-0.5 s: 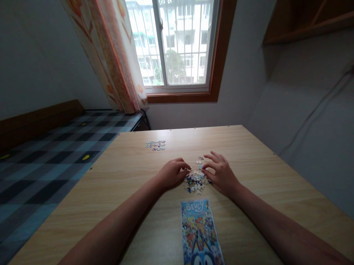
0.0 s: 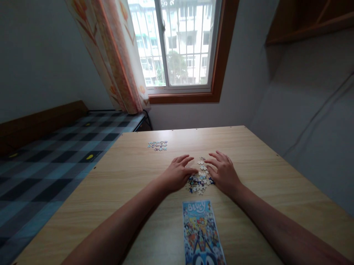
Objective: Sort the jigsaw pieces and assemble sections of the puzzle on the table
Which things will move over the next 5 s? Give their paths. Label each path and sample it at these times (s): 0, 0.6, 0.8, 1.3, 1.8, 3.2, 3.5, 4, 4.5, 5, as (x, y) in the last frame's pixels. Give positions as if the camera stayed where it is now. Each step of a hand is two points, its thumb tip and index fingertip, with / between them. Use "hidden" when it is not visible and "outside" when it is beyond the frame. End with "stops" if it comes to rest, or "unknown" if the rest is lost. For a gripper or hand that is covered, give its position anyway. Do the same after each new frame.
small pastel jigsaw piece: hidden hidden hidden hidden (184, 159) (149, 151) (150, 151) (151, 150) (152, 150) hidden
left hand: (192, 174)/(199, 173) (192, 174)/(193, 174) (191, 174)/(194, 174) (193, 175)/(198, 174) (183, 159)/(184, 161) (149, 152)/(150, 152) (150, 152)/(151, 153) (150, 152)/(151, 153) (150, 151)/(151, 150) (161, 152)/(164, 149)

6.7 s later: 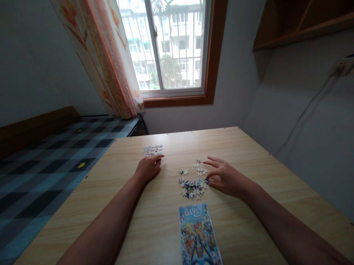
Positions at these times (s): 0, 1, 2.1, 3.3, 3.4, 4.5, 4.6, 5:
dark blue jigsaw piece: (207, 181) (205, 184) (215, 174) hidden hidden hidden hidden hidden
left hand: (160, 160)/(164, 157) (160, 160)/(164, 157) (160, 160)/(164, 157) (160, 160)/(164, 158) (160, 160)/(164, 158) (186, 179)/(188, 176) (186, 179)/(189, 177) (185, 176)/(189, 176)
right hand: (209, 184)/(207, 182) (208, 187)/(207, 187) (219, 162)/(214, 160) (202, 182)/(198, 180) (201, 184)/(198, 182) (204, 174)/(204, 178) (205, 176)/(205, 180) (207, 176)/(208, 180)

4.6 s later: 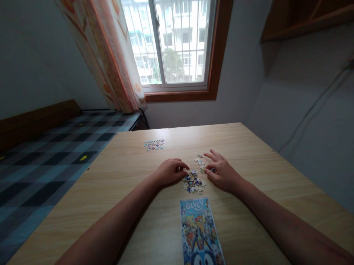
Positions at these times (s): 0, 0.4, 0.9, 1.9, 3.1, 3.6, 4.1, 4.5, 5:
left hand: (186, 173)/(190, 171) (186, 170)/(189, 170) (189, 172)/(194, 171) (192, 172)/(193, 171) (173, 163)/(176, 163) (179, 163)/(181, 163) (189, 169)/(190, 171) (191, 170)/(190, 171) (189, 173)/(193, 173)
right hand: (206, 171)/(206, 175) (208, 171)/(209, 175) (201, 177)/(197, 177) (198, 174)/(197, 173) (198, 173)/(197, 172) (199, 172)/(197, 173) (199, 172)/(198, 172) (203, 169)/(198, 165) (201, 172)/(198, 170)

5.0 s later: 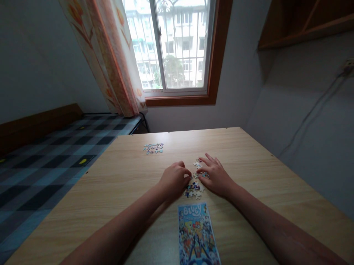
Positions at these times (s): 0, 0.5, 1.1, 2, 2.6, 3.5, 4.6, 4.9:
pale multicolored jigsaw piece: hidden (191, 177) (184, 166) (147, 147) (139, 156) (144, 155) stops
left hand: (188, 177)/(192, 178) (188, 178)/(193, 177) (185, 167)/(183, 168) (147, 147)/(146, 147) (135, 157)/(137, 155) (142, 156)/(144, 156) (140, 155)/(143, 152) (156, 153)/(157, 155)
right hand: (200, 177)/(197, 175) (202, 169)/(201, 168) (208, 161)/(207, 158) (215, 161)/(212, 160) (216, 164)/(212, 164) (215, 166)/(212, 167) (214, 165)/(210, 167) (209, 169)/(204, 168)

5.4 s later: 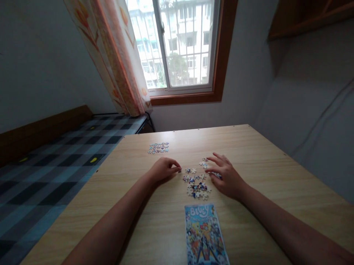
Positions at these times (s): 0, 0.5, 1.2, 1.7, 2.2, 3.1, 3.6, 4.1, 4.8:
light blue jigsaw piece: (180, 172) (178, 168) (171, 161) (168, 160) (165, 155) stops
purple and white jigsaw piece: (188, 171) (188, 171) (188, 171) (188, 171) (188, 171) (188, 171) (188, 171) (176, 170) (161, 156)
left hand: (180, 168)/(179, 170) (178, 167)/(177, 167) (168, 162)/(167, 166) (170, 165)/(169, 168) (166, 163)/(166, 156) (168, 162)/(169, 160) (186, 171)/(189, 172) (176, 171)/(176, 173) (160, 156)/(160, 159)
right hand: (212, 175)/(204, 173) (206, 178)/(202, 176) (216, 170)/(208, 169) (219, 168)/(213, 169) stops

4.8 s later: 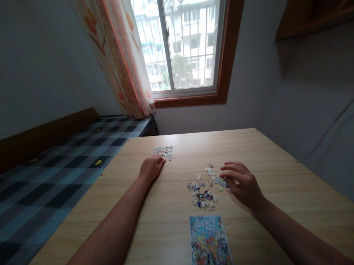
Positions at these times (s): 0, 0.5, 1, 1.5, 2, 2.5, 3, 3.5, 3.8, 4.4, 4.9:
gray-blue patterned jigsaw piece: hidden hidden hidden hidden hidden (193, 186) (194, 181) (184, 175) (162, 171) (160, 163) (161, 162)
left hand: (164, 160)/(164, 163) (164, 161)/(166, 162) (165, 161)/(166, 161) (165, 160)/(166, 160) (174, 161)/(175, 163) (190, 181)/(193, 182) (187, 180)/(194, 181) (176, 174)/(183, 175) (159, 173)/(159, 174) (156, 166)/(160, 166) (158, 163)/(160, 165)
right hand: (226, 175)/(221, 178) (226, 175)/(221, 178) (224, 175)/(220, 178) (223, 175)/(217, 178) (223, 179)/(212, 180) (216, 191)/(203, 187) (215, 194)/(199, 185) (222, 184)/(206, 177) (225, 180)/(211, 172) (224, 179)/(211, 173) (223, 179)/(211, 176)

